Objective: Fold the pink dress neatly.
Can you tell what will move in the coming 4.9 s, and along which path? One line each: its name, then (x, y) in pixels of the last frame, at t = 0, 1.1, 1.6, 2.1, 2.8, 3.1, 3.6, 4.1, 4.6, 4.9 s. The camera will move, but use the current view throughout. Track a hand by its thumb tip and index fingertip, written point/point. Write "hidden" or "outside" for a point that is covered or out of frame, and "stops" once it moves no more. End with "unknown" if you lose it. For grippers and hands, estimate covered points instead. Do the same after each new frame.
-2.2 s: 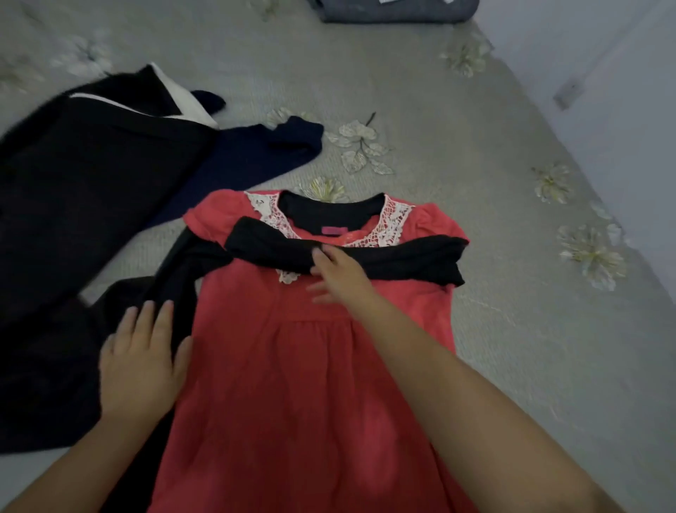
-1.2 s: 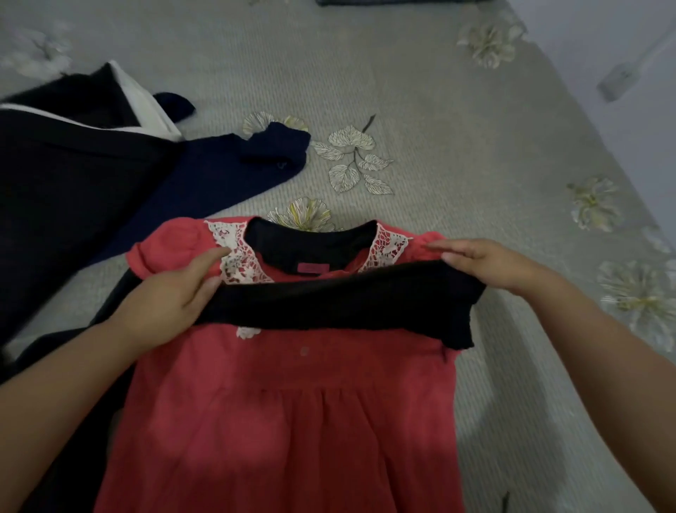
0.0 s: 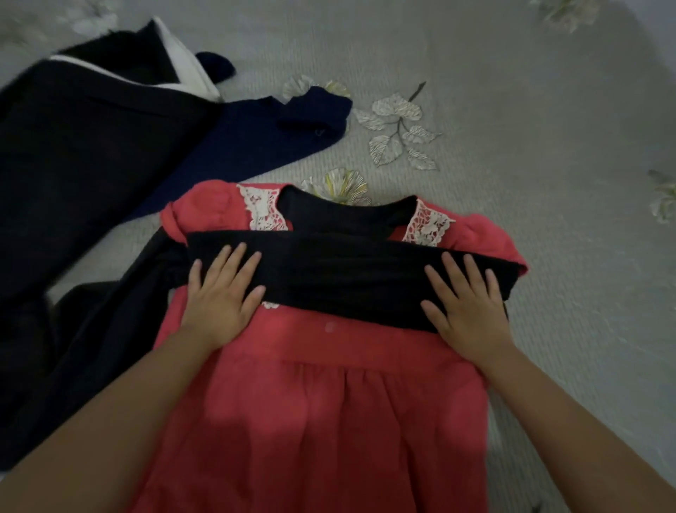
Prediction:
pink dress with black sleeves: (327, 397) outside (334, 469) (318, 385) (317, 393) (314, 413) outside outside outside outside
left hand: (263, 287)/(253, 255) outside (379, 300)/(363, 245) (211, 226)/(212, 186) (249, 250)/(237, 227) (242, 263)/(233, 228) outside/(90, 491) outside outside outside
right hand: (420, 291)/(432, 285) (276, 369)/(308, 312) (515, 359)/(519, 324) (447, 272)/(480, 251) (483, 291)/(500, 254) (489, 294)/(500, 261) outside/(526, 501) outside outside outside

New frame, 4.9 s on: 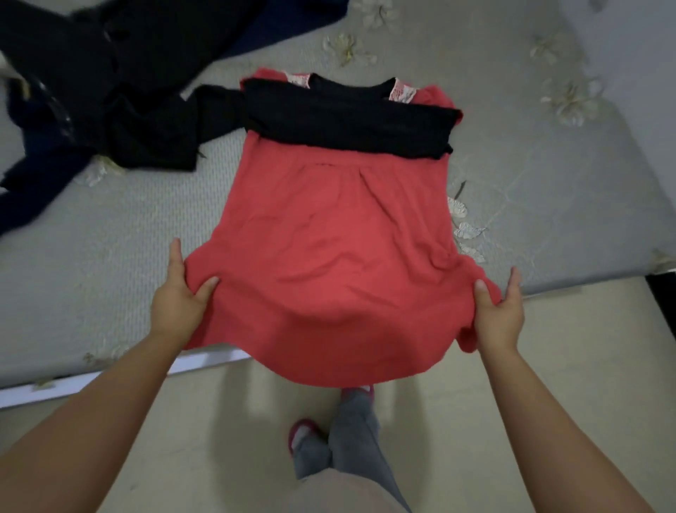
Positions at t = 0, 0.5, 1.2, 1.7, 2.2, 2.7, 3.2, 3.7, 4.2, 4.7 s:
pink dress with black sleeves: (343, 233) (358, 141) (354, 123) (351, 128) (365, 116) (358, 118) (354, 118) (344, 187) (353, 209) (357, 205)
left hand: (218, 273)/(173, 234) (250, 87)/(210, 57) (277, 123)/(241, 109) (296, 92)/(310, 72) (301, 28)/(307, 8) (305, 86)/(289, 76) (270, 136)/(249, 112) (270, 229)/(248, 196) (302, 214)/(287, 180) (372, 166)/(368, 123)
right hand: (478, 280)/(514, 265) (482, 118)/(497, 114) (430, 143)/(463, 136) (401, 82)/(412, 72) (462, 38)/(482, 48) (383, 108)/(392, 106) (343, 148)/(356, 155) (374, 211)/(382, 233) (370, 256)/(413, 255) (373, 235)/(426, 251)

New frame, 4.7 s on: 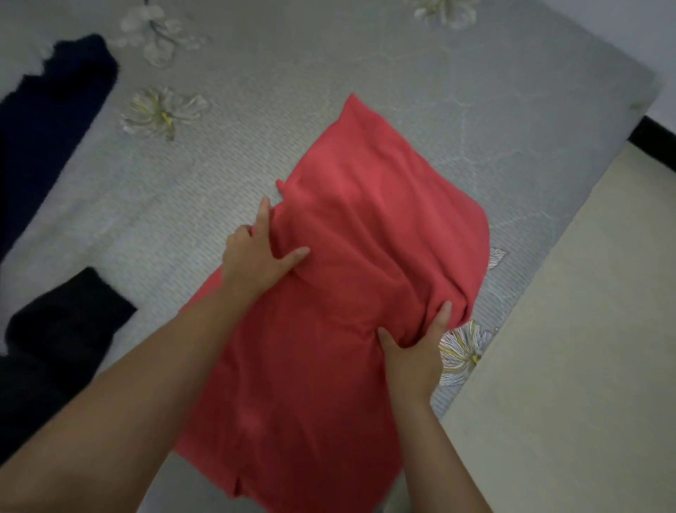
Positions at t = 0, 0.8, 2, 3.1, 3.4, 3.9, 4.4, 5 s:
pink dress with black sleeves: (333, 307) outside (346, 264) outside outside hidden outside outside
left hand: (310, 245)/(261, 195) outside (276, 250)/(223, 222) outside unknown
right hand: (379, 326)/(448, 299) outside (444, 242)/(491, 222) outside unknown

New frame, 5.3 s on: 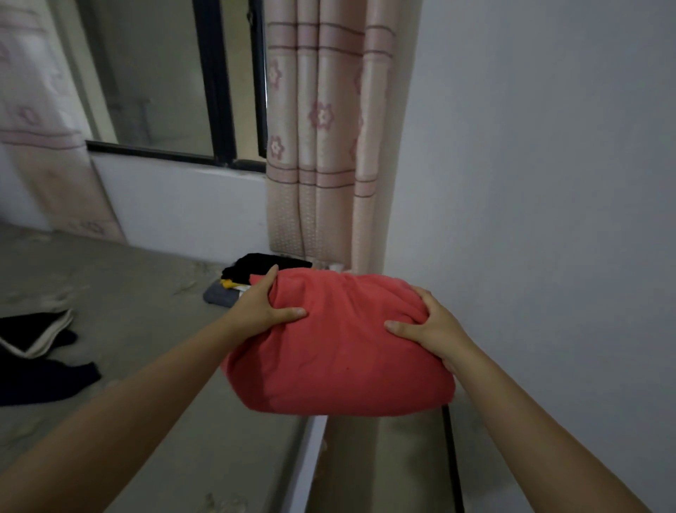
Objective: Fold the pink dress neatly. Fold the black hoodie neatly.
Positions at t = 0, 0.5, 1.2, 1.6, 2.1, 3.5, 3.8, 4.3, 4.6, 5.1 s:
pink dress with black sleeves: (340, 342) (302, 305) (270, 265) (268, 290) (268, 270) stops
left hand: (304, 310)/(276, 262) (306, 257)/(277, 244) (254, 226)/(243, 216) (263, 267)/(256, 262) (217, 270)/(199, 266) unknown
right hand: (379, 328)/(401, 285) (338, 260)/(343, 241) (288, 235)/(302, 226) (284, 266)/(298, 258) (249, 263)/(245, 257) unknown

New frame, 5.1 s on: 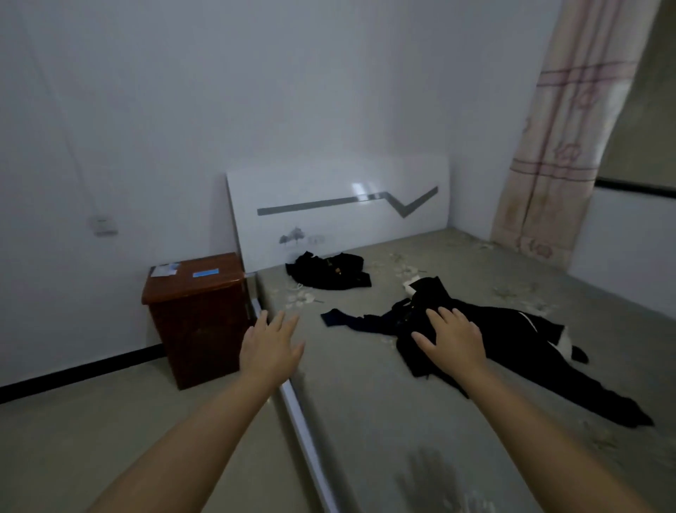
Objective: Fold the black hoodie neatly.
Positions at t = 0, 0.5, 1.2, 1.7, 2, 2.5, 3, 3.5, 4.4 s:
black hoodie with cream hood: (481, 328) (481, 328) (481, 328) (445, 344) (438, 341) (441, 353) (454, 354) (447, 353) (462, 415)
left hand: (304, 333)/(296, 303) (370, 290)/(371, 276) (401, 314)/(396, 321) (399, 322)/(397, 313) (387, 316)/(384, 308) (381, 297)/(379, 290) (416, 298)/(405, 291) (406, 308)/(396, 292) (452, 341)/(460, 331)
right hand: (413, 330)/(427, 305) (455, 319)/(474, 311) (422, 314)/(439, 322) (419, 314)/(433, 337) (398, 318)/(411, 330) (420, 281)/(428, 289) (445, 301)/(454, 300) (451, 315)/(459, 316) (490, 381)/(495, 389)

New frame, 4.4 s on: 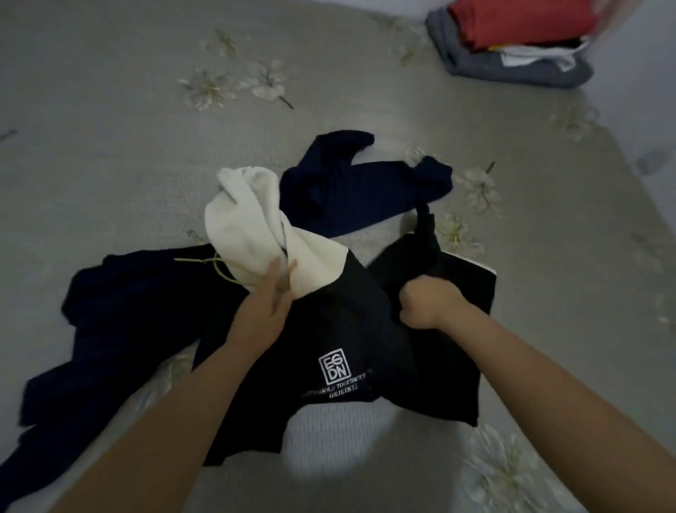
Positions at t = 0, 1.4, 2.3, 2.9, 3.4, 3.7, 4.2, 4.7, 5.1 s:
black hoodie with cream hood: (354, 344) (355, 348) hidden outside (342, 464) (335, 434) (345, 376) (334, 413) (344, 410)
left hand: (288, 293)/(274, 255) (250, 276)/(241, 218) unknown
right hand: (400, 310)/(404, 307) (444, 300)/(435, 270) unknown

